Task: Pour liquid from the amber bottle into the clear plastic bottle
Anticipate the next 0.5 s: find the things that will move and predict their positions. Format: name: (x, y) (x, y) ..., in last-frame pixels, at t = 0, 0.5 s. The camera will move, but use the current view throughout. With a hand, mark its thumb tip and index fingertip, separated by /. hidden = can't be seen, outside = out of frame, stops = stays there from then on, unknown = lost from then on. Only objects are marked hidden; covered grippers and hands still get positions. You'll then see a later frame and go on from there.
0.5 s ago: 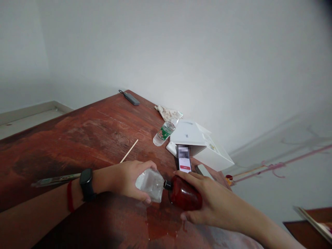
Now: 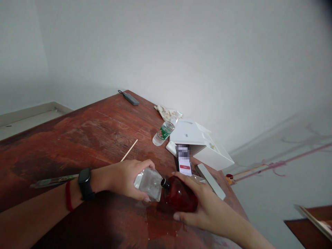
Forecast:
right hand: (175, 219)/(170, 176) (168, 219)/(169, 177)

